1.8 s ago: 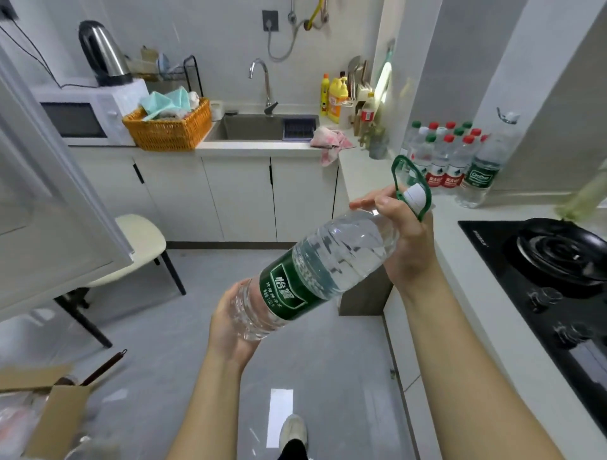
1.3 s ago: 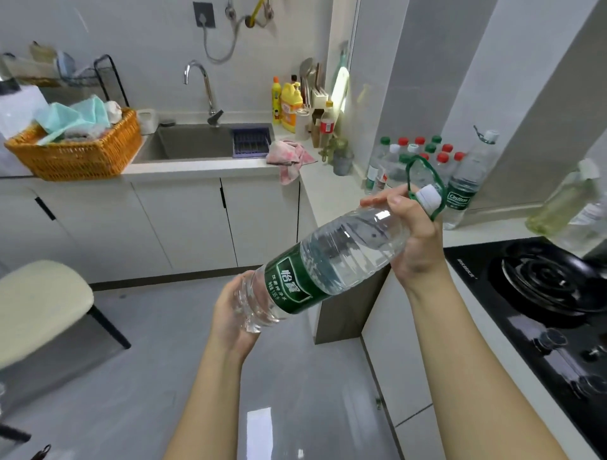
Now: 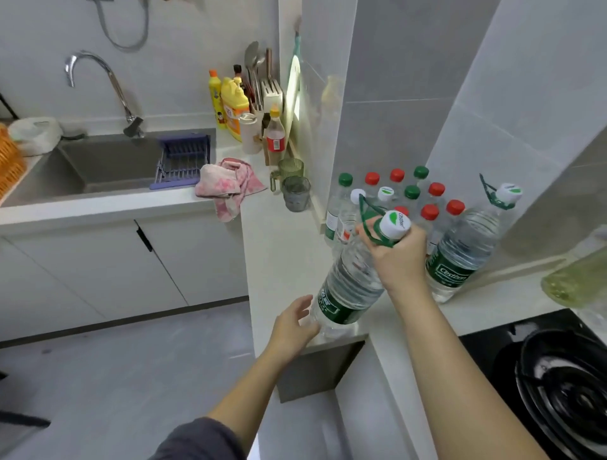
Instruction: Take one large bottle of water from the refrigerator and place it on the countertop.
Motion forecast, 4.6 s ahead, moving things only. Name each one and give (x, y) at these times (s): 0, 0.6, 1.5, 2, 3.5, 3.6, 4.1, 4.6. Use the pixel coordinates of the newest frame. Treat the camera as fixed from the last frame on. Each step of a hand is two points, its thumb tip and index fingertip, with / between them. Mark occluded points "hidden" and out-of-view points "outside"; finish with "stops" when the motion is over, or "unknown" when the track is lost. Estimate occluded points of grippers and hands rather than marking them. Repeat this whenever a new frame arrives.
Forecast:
large water bottle with green label: (355, 280) (359, 274) (426, 261) (421, 254) (420, 251) (420, 251) (420, 251) hidden
left hand: (319, 325)/(315, 298) (356, 323)/(342, 293) (412, 307)/(389, 279) (411, 299)/(386, 277) (394, 319)/(361, 279) (385, 325)/(350, 282) (210, 411)/(153, 367) outside
right hand: (357, 232)/(366, 226) (354, 230)/(362, 229) (430, 219)/(432, 209) (423, 212)/(426, 206) (418, 313)/(442, 285) (404, 317)/(426, 282) (248, 374)/(253, 313) outside

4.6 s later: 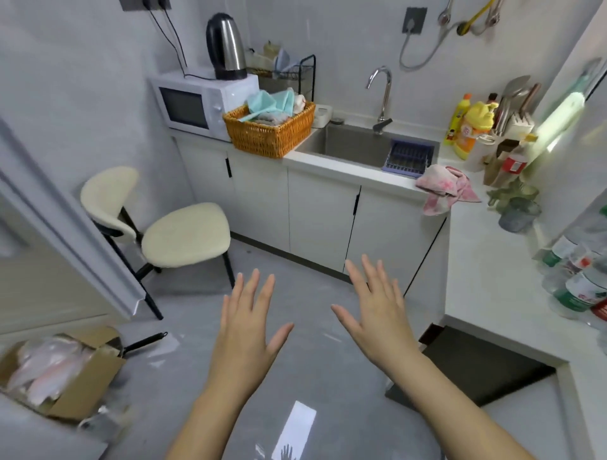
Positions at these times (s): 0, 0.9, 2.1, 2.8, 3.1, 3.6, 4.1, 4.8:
left hand: (291, 322)/(271, 275) outside unknown
right hand: (333, 301)/(349, 258) (110, 405)/(96, 337) outside outside outside unknown

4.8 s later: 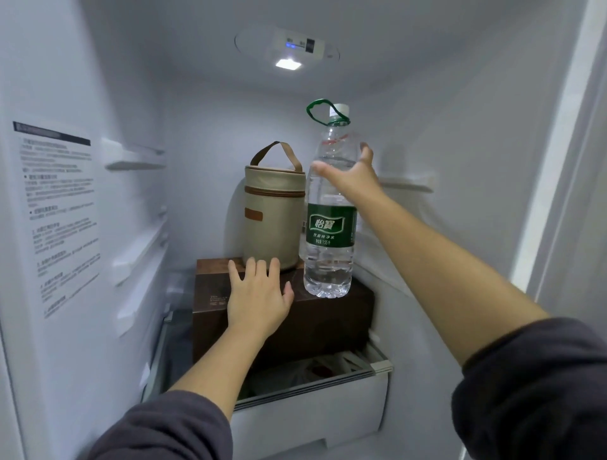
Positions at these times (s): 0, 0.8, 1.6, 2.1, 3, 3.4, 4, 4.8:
large water bottle with green label: (332, 207) (342, 208) (369, 215) (496, 263) hidden hidden hidden hidden
left hand: (287, 282)/(272, 260) (338, 272)/(301, 228) (368, 292)/(345, 242) (444, 367)/(421, 281) unknown
right hand: (312, 165)/(360, 145) (342, 120)/(342, 124) (383, 129)/(388, 131) outside unknown

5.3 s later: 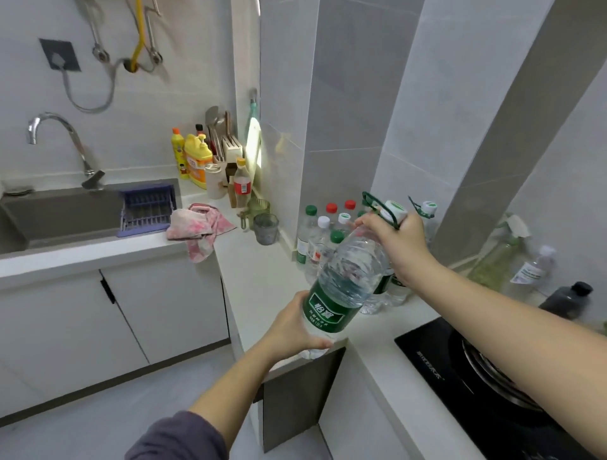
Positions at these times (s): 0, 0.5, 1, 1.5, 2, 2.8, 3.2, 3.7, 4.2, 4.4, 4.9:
large water bottle with green label: (346, 280) (351, 285) (350, 281) (350, 272) (349, 269) stops
left hand: (333, 344)/(317, 295) (351, 336)/(334, 302) (354, 323)/(334, 301) (354, 316)/(335, 296) (339, 304)/(320, 288) (303, 243)/(307, 244) (304, 251)/(298, 253) (303, 243)/(298, 245) (305, 244)/(299, 242) (306, 249)/(299, 247) (325, 309)/(305, 281)
right hand: (361, 218)/(366, 226) (354, 233)/(358, 233) (346, 243)/(351, 237) (346, 234)/(352, 225) (345, 240)/(358, 222) (332, 299)/(380, 288) (378, 292)/(403, 287) (399, 275)/(416, 281) (397, 276)/(415, 282) (397, 281)/(416, 286) (378, 308)/(396, 284)

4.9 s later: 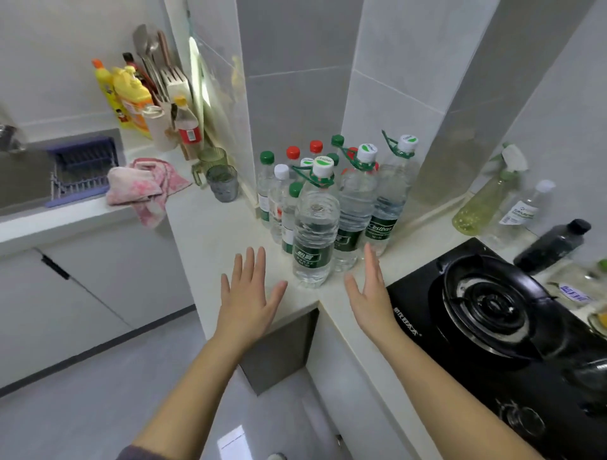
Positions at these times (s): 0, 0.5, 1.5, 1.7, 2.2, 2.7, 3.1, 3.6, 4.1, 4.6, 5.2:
left hand: (281, 280)/(258, 247) (205, 459)/(151, 405) unknown
right hand: (346, 272)/(368, 242) (243, 410)/(235, 345) unknown

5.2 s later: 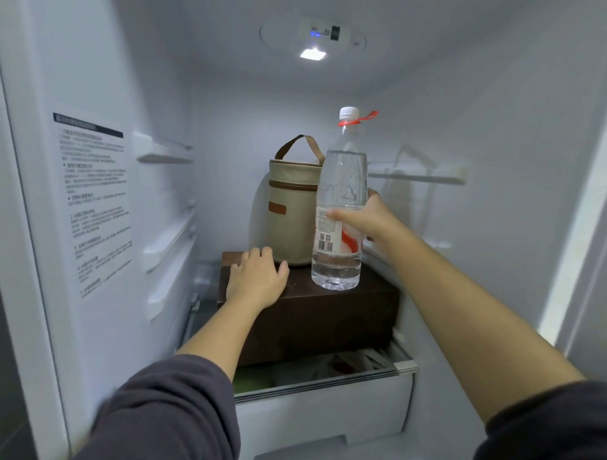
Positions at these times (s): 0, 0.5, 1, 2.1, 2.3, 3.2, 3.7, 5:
large water bottle with red label: (341, 204) (341, 206) (353, 210) (365, 355) (353, 360) outside hidden hidden
left hand: (284, 260)/(270, 254) (284, 258)/(271, 252) (315, 240)/(290, 227) (297, 397)/(314, 390) (279, 402)/(315, 399) outside unknown
right hand: (327, 213)/(356, 198) (326, 134)/(338, 135) (344, 129)/(347, 130) (398, 260)/(402, 258) (392, 279)/(388, 277) unknown

